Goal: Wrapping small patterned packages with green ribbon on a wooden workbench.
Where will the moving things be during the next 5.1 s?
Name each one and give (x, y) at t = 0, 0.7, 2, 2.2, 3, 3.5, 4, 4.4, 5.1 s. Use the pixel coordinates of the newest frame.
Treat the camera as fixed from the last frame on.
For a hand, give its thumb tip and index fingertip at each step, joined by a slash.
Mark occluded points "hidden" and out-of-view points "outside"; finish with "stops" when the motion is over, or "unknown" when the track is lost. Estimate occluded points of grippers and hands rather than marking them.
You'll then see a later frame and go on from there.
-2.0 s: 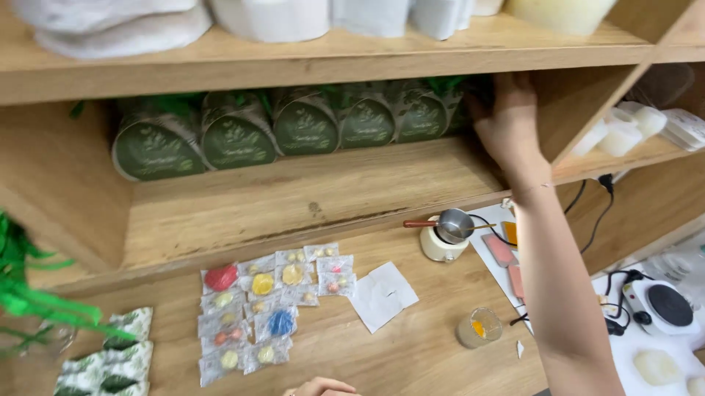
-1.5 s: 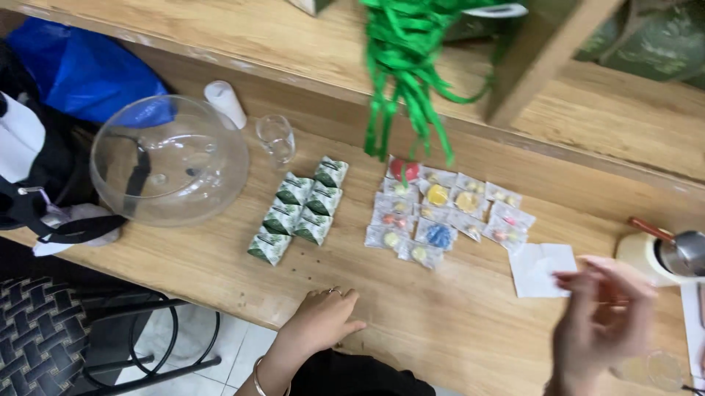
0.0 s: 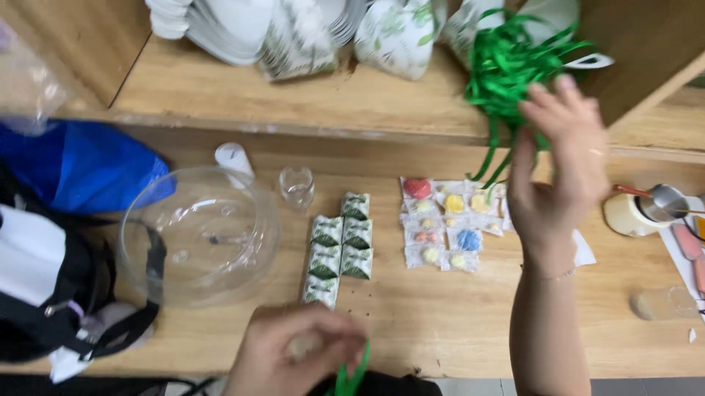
small leaf-patterned package: (321, 293) (321, 293) (362, 301) (362, 301) (367, 298) stops
green ribbon strand: (350, 374) (374, 334) (365, 306) (363, 308) (359, 306) (364, 298) (381, 281) (373, 291) (372, 293)
left hand: (350, 340)/(356, 337) (371, 335)/(367, 343) (365, 310)/(357, 308) (357, 311)/(361, 308) (338, 297)/(339, 297) (336, 283)/(335, 272) (374, 289)/(378, 281) (373, 285)/(368, 269) (369, 291)/(362, 282)
right hand: (530, 122)/(525, 104) (373, 339)/(371, 346) (374, 311)/(376, 310) (372, 305)/(372, 305) (381, 319)/(381, 314) (406, 307)/(397, 298) (391, 290)/(384, 291) (376, 303)/(383, 289) (385, 302)/(393, 281)

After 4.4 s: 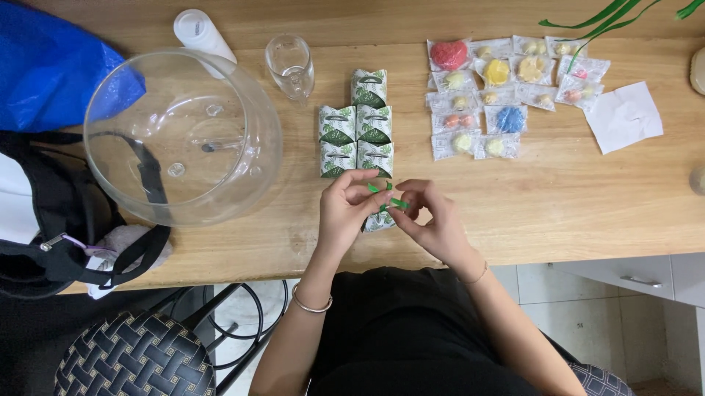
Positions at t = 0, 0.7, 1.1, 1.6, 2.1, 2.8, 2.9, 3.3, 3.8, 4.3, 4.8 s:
small leaf-patterned package: (379, 218) (379, 218) (379, 218) (381, 217) (380, 218) (386, 225) (385, 224) (392, 222) stops
green ribbon strand: (388, 198) (387, 198) (388, 203) (382, 212) (378, 219) (383, 216) (388, 215) (398, 207) (395, 214) stops
left hand: (387, 192)/(379, 172) (383, 197)/(374, 186) (375, 200)/(365, 192) (294, 216)/(286, 222) (376, 230)/(371, 208) (370, 217)/(377, 217) (378, 213)/(388, 208) (394, 213)/(395, 208) (397, 222)/(395, 201) (390, 211)/(382, 209) (391, 221)/(386, 222)
right hand: (391, 211)/(399, 194) (403, 208)/(410, 184) (417, 208)/(414, 214) (467, 208)/(471, 216) (392, 233)/(393, 212) (407, 214)/(395, 214) (408, 213)/(399, 214) (408, 209)/(400, 205) (398, 218)/(404, 207) (393, 225)/(402, 212) (400, 219)/(400, 210)

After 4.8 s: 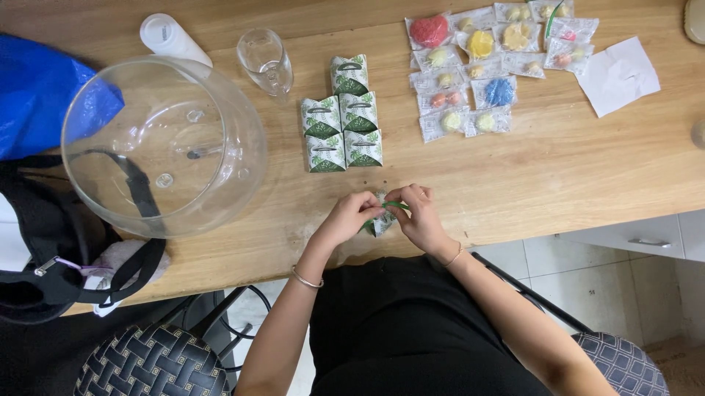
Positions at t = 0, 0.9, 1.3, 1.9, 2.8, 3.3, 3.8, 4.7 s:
small leaf-patterned package: (380, 217) (376, 214) (373, 214) (415, 175) (419, 183) stops
green ribbon strand: (387, 206) (371, 211) (371, 211) (406, 183) (424, 186) stops
green ribbon strand: hidden hidden hidden hidden outside hidden outside (400, 213)
left hand: (382, 211)/(377, 212) (357, 206)/(354, 196) (351, 207)/(346, 202) (338, 207)/(337, 204) unknown
right hand: (390, 208)/(389, 199) (400, 213)/(401, 217) (392, 211)/(400, 205) (428, 180)/(428, 173) outside unknown

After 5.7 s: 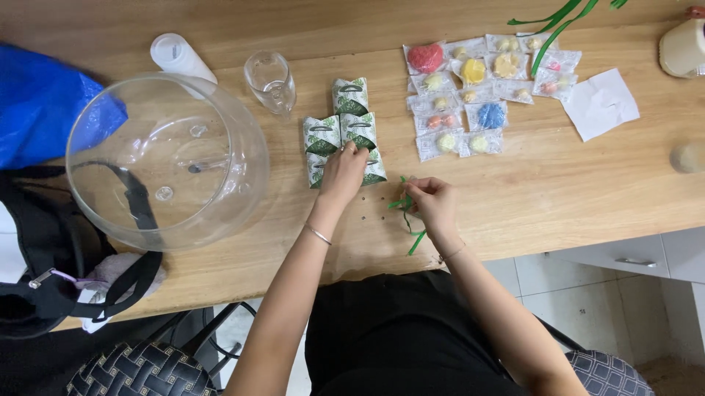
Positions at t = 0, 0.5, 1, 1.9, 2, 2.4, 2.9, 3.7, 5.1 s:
small leaf-patterned package: (368, 167) (366, 200) (365, 206) (367, 207) (367, 207) (367, 207) (367, 207) (367, 207) (354, 222)
green ribbon strand: (412, 213) (389, 224) (378, 212) (389, 194) (389, 192) (393, 177) (379, 183) (374, 199) (357, 224)
left hand: (363, 163)/(362, 160) (368, 213)/(369, 203) (354, 209)/(347, 210) (367, 194)/(370, 184) (370, 194)/(371, 181) (384, 186)/(383, 181) (379, 191)/(371, 175) (368, 192)/(358, 185) (347, 229)/(338, 225)
right hand: (407, 183)/(406, 184) (380, 205)/(377, 206) (385, 218)/(382, 208) (408, 195)/(402, 186) (409, 184)/(400, 184) (398, 185)/(387, 187) (388, 198)/(381, 178) (394, 200)/(394, 202) (373, 228)/(377, 222)

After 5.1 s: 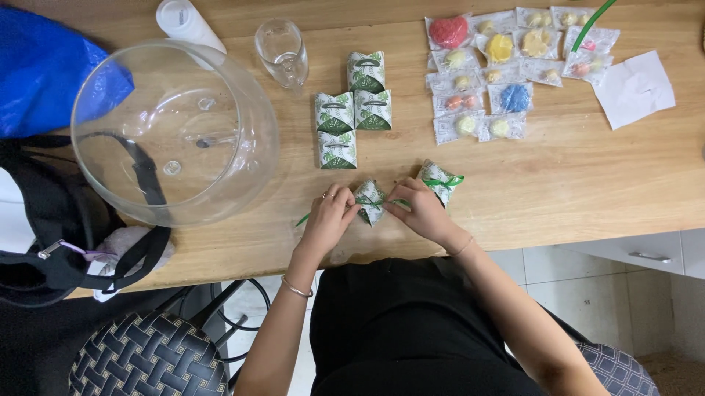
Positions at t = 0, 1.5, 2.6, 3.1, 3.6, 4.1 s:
small leaf-patterned package: (369, 202) (365, 211) (363, 212) (363, 210) (357, 215) (353, 209)
green ribbon strand: (369, 204) (370, 194) (369, 203) (361, 205) (362, 199) (352, 204)
left hand: (359, 207)/(350, 203) (362, 196)/(361, 189) (363, 206)/(359, 207) (361, 198)/(359, 197) (358, 200)/(360, 205) (334, 194)/(328, 184)
right hand: (385, 208)/(390, 202) (375, 197)/(379, 181) (373, 204)/(369, 198) (369, 199)/(369, 194) (365, 209)/(367, 206) (386, 215)/(387, 214)

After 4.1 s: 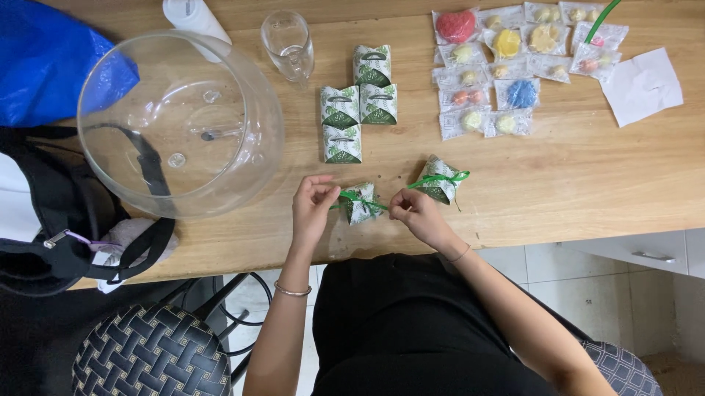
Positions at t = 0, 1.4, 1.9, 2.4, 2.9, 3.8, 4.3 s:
small leaf-patterned package: (359, 204) (423, 162) (424, 169) stops
green ribbon strand: (358, 199) (420, 164) (425, 168) stops
green ribbon strand: hidden hidden hidden outside hidden (514, 289) (532, 159)
left hand: (340, 189)/(334, 179) (339, 189)/(337, 184) (606, 12)/outside outside outside outside (417, 79)/(404, 80)
right hand: (392, 210)/(393, 210) (430, 167)/(431, 150) unknown

